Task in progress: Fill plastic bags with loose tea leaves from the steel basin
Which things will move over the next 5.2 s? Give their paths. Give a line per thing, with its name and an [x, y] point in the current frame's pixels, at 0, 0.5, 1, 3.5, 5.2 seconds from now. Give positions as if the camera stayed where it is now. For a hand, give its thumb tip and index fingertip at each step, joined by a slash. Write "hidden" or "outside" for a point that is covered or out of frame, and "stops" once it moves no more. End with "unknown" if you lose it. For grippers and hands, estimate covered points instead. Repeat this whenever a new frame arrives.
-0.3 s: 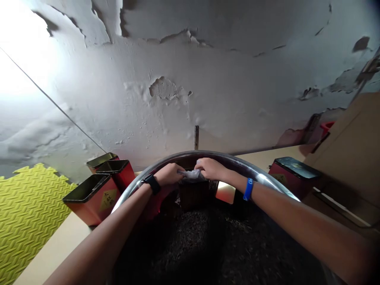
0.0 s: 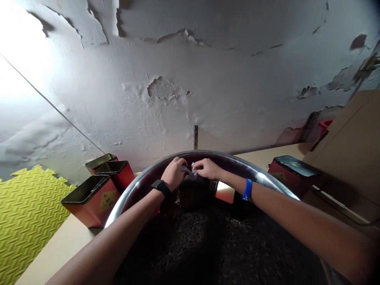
red rectangular tea tin: [92, 202] [92, 202] [92, 202] [92, 202] [64, 224]
square metal tin lid: [225, 192] [225, 192] [225, 192] [189, 180] hidden
left hand: [185, 172]/[188, 167] [186, 178]/[191, 178] [183, 177]/[191, 178] [182, 170]/[182, 172] [34, 218]/[33, 205]
right hand: [197, 173]/[191, 174] [193, 170]/[192, 172] [214, 172]/[214, 168] [197, 193]/[189, 169] [50, 220]/[52, 220]

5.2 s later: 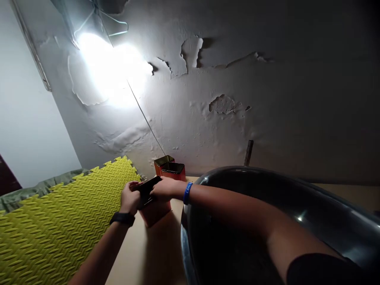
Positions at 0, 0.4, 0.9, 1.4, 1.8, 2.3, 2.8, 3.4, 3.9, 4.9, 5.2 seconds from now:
red rectangular tea tin: [153, 203] [201, 178] [273, 198] [269, 196] [269, 196] [266, 196] [268, 202] [269, 205] [274, 208] [279, 210] [280, 209]
square metal tin lid: hidden hidden hidden hidden hidden [300, 186] [306, 223] [316, 221] stops
left hand: [139, 192]/[139, 182] [180, 169]/[190, 164] [253, 189]/[263, 187] [252, 188]/[263, 185] [250, 187]/[262, 185] [254, 196]/[258, 194] [258, 209]/[252, 201] [263, 200]/[268, 202] [263, 193]/[266, 192] [261, 192]/[265, 197] [255, 192]/[262, 196]
right hand: [152, 197]/[153, 197] [204, 197]/[187, 191] [266, 210]/[255, 203] [272, 206]/[271, 203] [270, 205]/[267, 198] [320, 180]/[301, 175] [297, 198]/[286, 198] [277, 206]/[264, 201] [275, 183]/[275, 189] [272, 187]/[277, 195] [278, 196]/[283, 197]

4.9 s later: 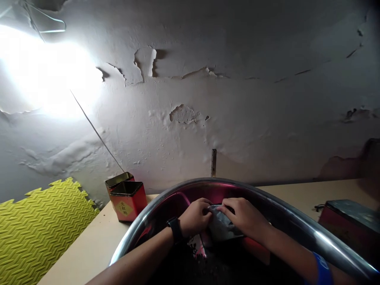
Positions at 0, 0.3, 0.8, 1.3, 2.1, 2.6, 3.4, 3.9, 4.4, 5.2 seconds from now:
red rectangular tea tin: [224, 236] [226, 234] [226, 234] [226, 234] [226, 234] [226, 234] [226, 234] [234, 243] [224, 233] [216, 221]
thin clear plastic bag: [222, 223] [223, 225] [223, 214] [223, 210] [226, 212] [220, 214] [226, 217] [232, 223] [222, 213] [215, 200]
left hand: [211, 213]/[215, 217] [206, 213]/[212, 217] [201, 207]/[208, 209] [206, 201]/[205, 208] [212, 203]/[211, 209] [210, 203]/[208, 208] [207, 211]/[204, 208] [207, 215]/[216, 215] [209, 247]/[218, 220] [198, 214]/[200, 207]
right hand: [220, 205]/[225, 214] [226, 215]/[231, 216] [238, 208]/[238, 211] [239, 199]/[235, 199] [233, 192]/[232, 194] [223, 208]/[219, 192] [234, 197]/[236, 201] [237, 210]/[234, 209] [234, 206]/[228, 210] [232, 215]/[233, 210]

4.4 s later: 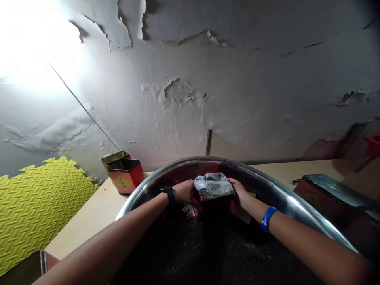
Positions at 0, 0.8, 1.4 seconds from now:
red rectangular tea tin: [214, 199] [208, 191] [205, 196]
thin clear plastic bag: [213, 185] [208, 174] [206, 180]
left hand: [201, 210]/[209, 190] [192, 186]/[194, 181] [186, 188]/[186, 189]
right hand: [224, 180]/[219, 183] [222, 187]/[224, 182] [214, 201]/[216, 199]

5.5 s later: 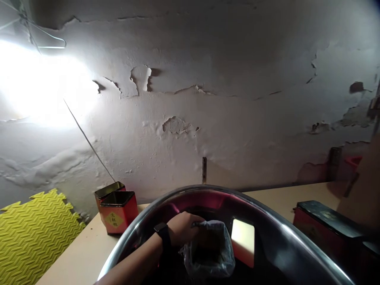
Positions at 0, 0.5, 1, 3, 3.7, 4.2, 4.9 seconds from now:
red rectangular tea tin: [208, 255] [207, 249] [208, 249] [209, 262] [207, 262] [207, 263] [207, 258]
thin clear plastic bag: [208, 249] [207, 237] [207, 237] [208, 256] [206, 254] [207, 257] [207, 251]
left hand: [197, 228]/[208, 222] [198, 229]/[208, 224] [200, 228]/[208, 224] [201, 248]/[207, 239] stops

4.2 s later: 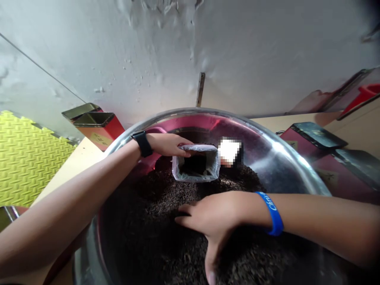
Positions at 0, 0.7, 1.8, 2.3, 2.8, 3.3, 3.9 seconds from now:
left hand: [190, 156]/[197, 152] [190, 157]/[198, 151] [192, 148]/[197, 149] [193, 151]/[199, 151] [194, 151]/[200, 148] [193, 153]/[199, 149] [192, 155]/[199, 149]
right hand: [211, 279]/[179, 224] [183, 197]/[183, 190] [219, 257]/[204, 228] [193, 168]/[194, 165] [201, 239]/[189, 214] [191, 225]/[195, 213] [183, 187]/[183, 185]

